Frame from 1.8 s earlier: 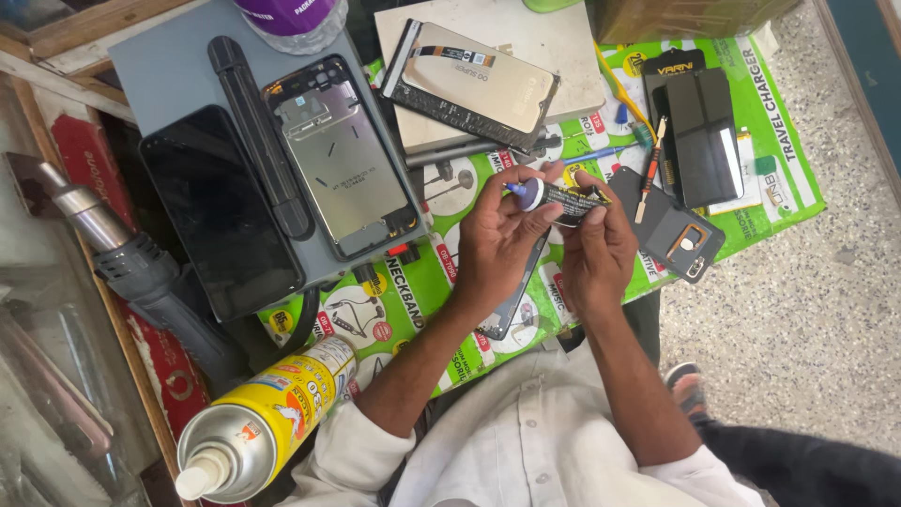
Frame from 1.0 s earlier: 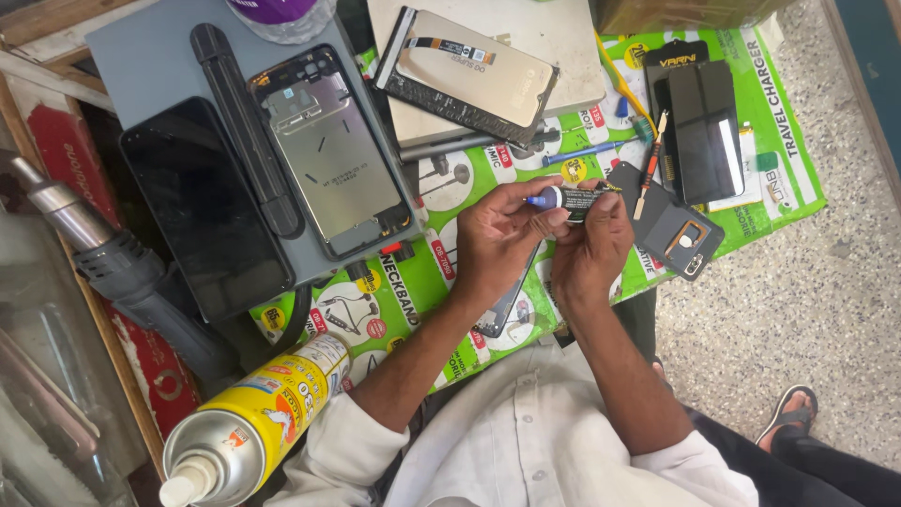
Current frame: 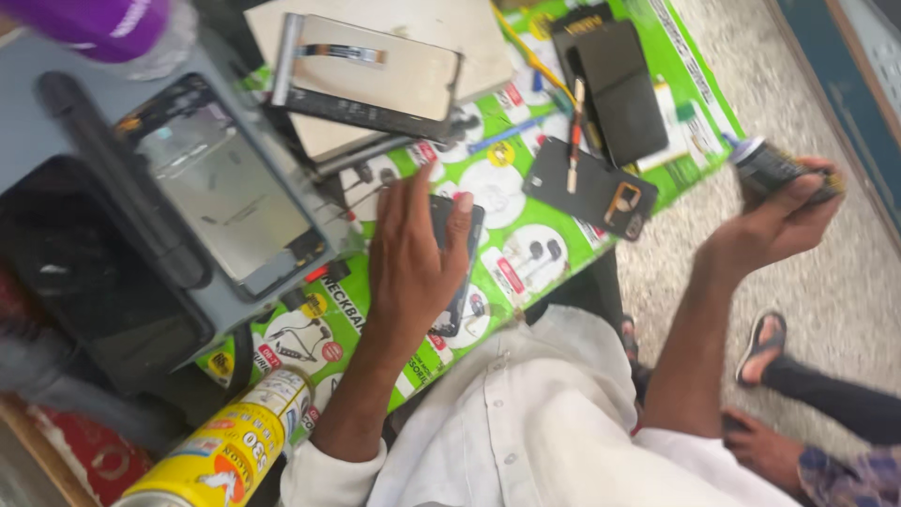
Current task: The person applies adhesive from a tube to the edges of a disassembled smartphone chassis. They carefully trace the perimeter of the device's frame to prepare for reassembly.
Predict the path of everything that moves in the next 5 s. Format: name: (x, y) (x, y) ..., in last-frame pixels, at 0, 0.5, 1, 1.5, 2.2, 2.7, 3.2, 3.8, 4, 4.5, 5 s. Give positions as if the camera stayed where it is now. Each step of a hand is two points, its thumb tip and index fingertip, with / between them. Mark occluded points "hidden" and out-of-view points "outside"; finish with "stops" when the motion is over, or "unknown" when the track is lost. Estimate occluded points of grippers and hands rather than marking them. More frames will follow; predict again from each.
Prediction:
black adhesive tube with blue nozzle: (777, 169) (771, 218) (785, 185) (680, 175) (458, 205) (443, 202) (449, 206) (446, 200) stops
dark phone screen panel with small square patch: (453, 262) (460, 246) (446, 240) (424, 226) (416, 225) stops
left hand: (469, 200)/(432, 163) (486, 243)/(416, 195) (457, 204)/(442, 184) (369, 192)/(389, 133) (331, 186)/(388, 145) (319, 179)/(390, 159) (317, 177)/(392, 155) (317, 181)/(396, 154) stops
right hand: (810, 179)/(787, 166) (793, 219)/(794, 215) (832, 200)/(806, 181) (728, 180)/(698, 161) (491, 211)/(484, 186) (467, 202)/(464, 181) (474, 213)/(476, 188) (469, 204)/(471, 181) (467, 205)/(467, 181) stops

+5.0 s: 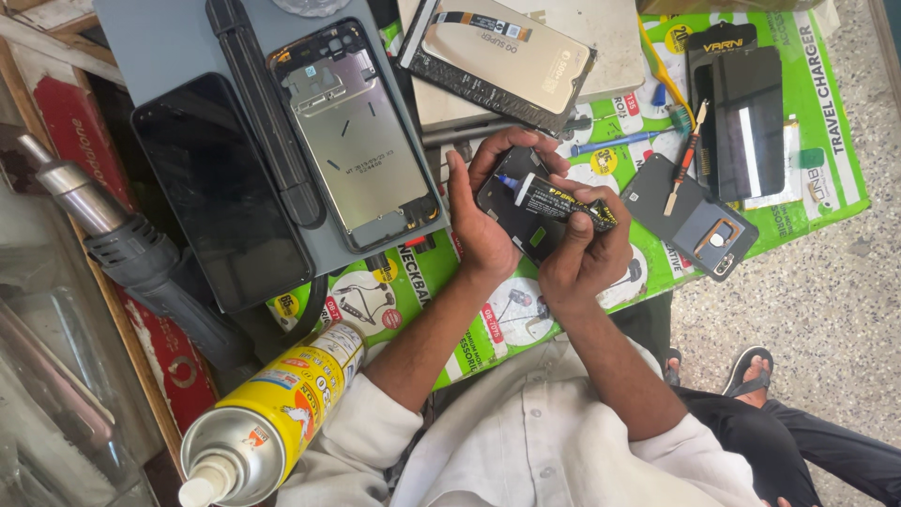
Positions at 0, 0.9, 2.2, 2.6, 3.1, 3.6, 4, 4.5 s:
black adhesive tube with blue nozzle: (558, 203) (553, 206) (548, 210) (547, 211) stops
right hand: (584, 210)/(583, 190) (579, 212)/(582, 193) (575, 218)/(578, 199) (574, 219)/(577, 200) stops

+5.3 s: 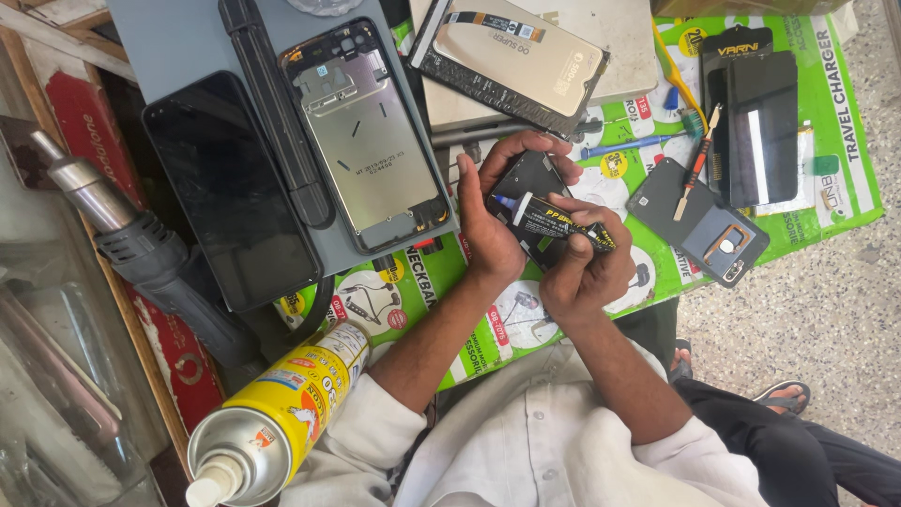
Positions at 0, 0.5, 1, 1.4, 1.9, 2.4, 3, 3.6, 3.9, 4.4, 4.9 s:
black adhesive tube with blue nozzle: (555, 221) (554, 223) (557, 229) (593, 215) (588, 204) (591, 203) (590, 197) (588, 197) stops
dark phone screen panel with small square patch: (535, 224) (535, 224) (539, 217) (537, 246) (536, 251) stops
left hand: (455, 157)/(544, 151) (455, 158)/(543, 150) (453, 151)/(539, 145) (487, 121)/(582, 167) (489, 128)/(584, 180) (496, 126)/(578, 177) (495, 129)/(567, 171) (494, 128)/(574, 173) (496, 129)/(578, 175) (494, 128)/(583, 180) (495, 127)/(583, 181)
right hand: (583, 233)/(587, 212) (582, 232)/(587, 211) (588, 239)/(587, 219) (624, 226)/(622, 203) (614, 205)/(611, 189) (618, 205)/(612, 187) (614, 197)/(611, 182) (610, 198)/(609, 181) stops

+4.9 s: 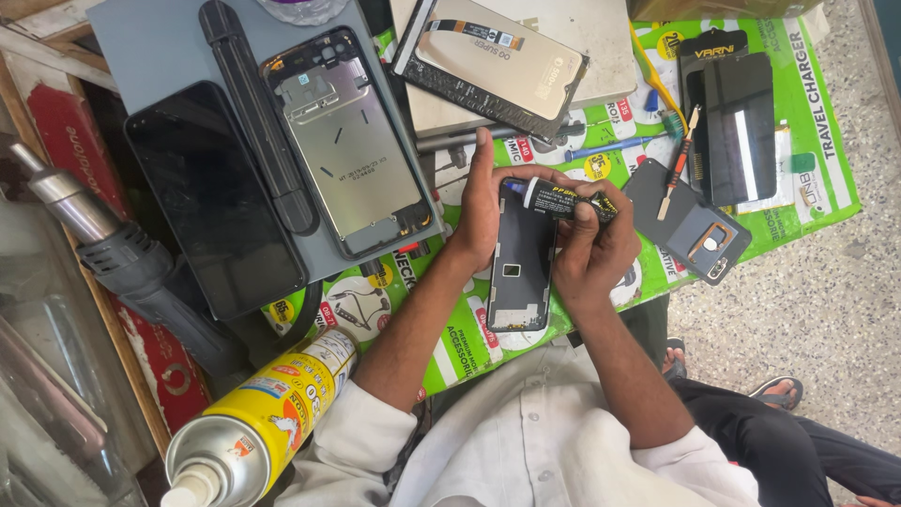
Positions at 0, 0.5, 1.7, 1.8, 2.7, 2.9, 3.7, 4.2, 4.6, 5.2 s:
black adhesive tube with blue nozzle: (565, 200) (566, 200) (628, 238) (640, 230) (599, 210) (599, 210) (595, 212) (596, 211) (594, 213) (589, 216)
dark phone screen panel with small square patch: (521, 255) (522, 254) (550, 261) (550, 258) (534, 265) stops
left hand: (478, 132)/(566, 183) (477, 131)/(564, 178) (582, 194)/(565, 141) (578, 182)/(559, 116) (533, 335)/(504, 295) stops
right hand: (586, 200)/(585, 187) (589, 199)/(588, 186) (666, 236)/(651, 221) (678, 231)/(662, 217) (611, 212)/(614, 194) (612, 209)/(615, 192) (609, 210)/(613, 193) (611, 207)/(614, 195) (607, 210)/(614, 200) (605, 212)/(610, 203)

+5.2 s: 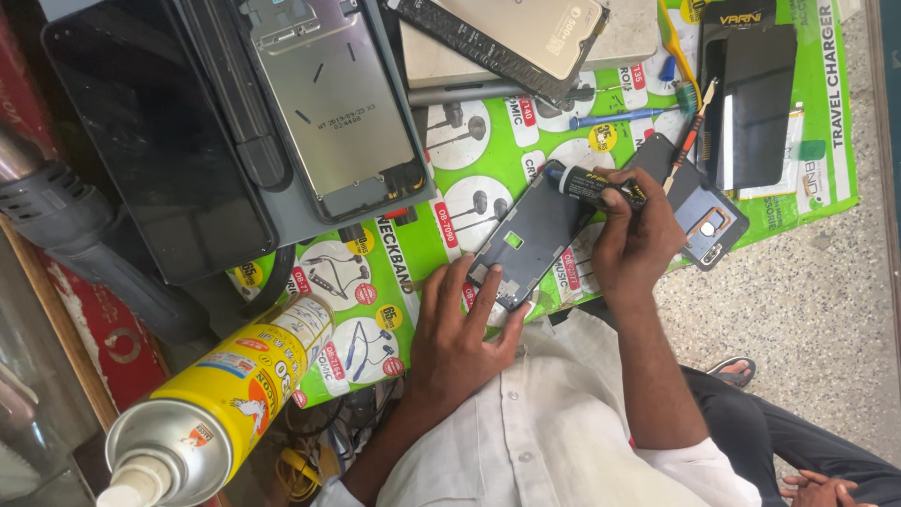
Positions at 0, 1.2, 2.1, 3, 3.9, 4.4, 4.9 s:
black adhesive tube with blue nozzle: (595, 186) (590, 192) (587, 195) (581, 199) stops
left hand: (518, 309)/(493, 268) (517, 308)/(493, 269) (517, 307)/(492, 269) (516, 307)/(490, 269) (517, 306)/(467, 260) (517, 306)/(468, 262) (523, 301)/(478, 255)
right hand: (613, 183)/(621, 173) (608, 189)/(615, 180) (603, 192)/(611, 184) (599, 197)/(606, 187) (595, 201)/(603, 193) (595, 202)/(600, 192) (597, 210)/(603, 197)

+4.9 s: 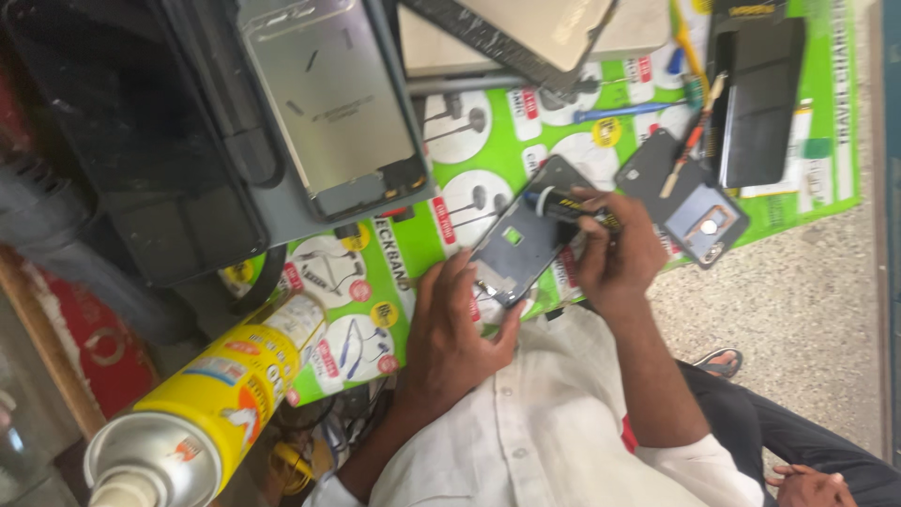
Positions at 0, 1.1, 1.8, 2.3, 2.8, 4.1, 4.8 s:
black adhesive tube with blue nozzle: (573, 207) (661, 208) (662, 200) (671, 206) (666, 203) (640, 203) (633, 203)
dark phone screen panel with small square patch: (531, 231) (577, 233) (579, 230) (583, 229) (595, 227) (579, 217) (576, 217)
left hand: (516, 307)/(468, 263) (541, 305)/(513, 234) (541, 299)/(517, 213) (539, 297)/(522, 218) (552, 291)/(525, 218) (541, 289)/(491, 201) (541, 291)/(531, 239)
right hand: (591, 212)/(596, 199) (697, 205)/(674, 189) (694, 203)/(682, 176) (702, 209)/(677, 180) (684, 213)/(678, 193) (663, 193)/(657, 189) (653, 195)/(653, 191)

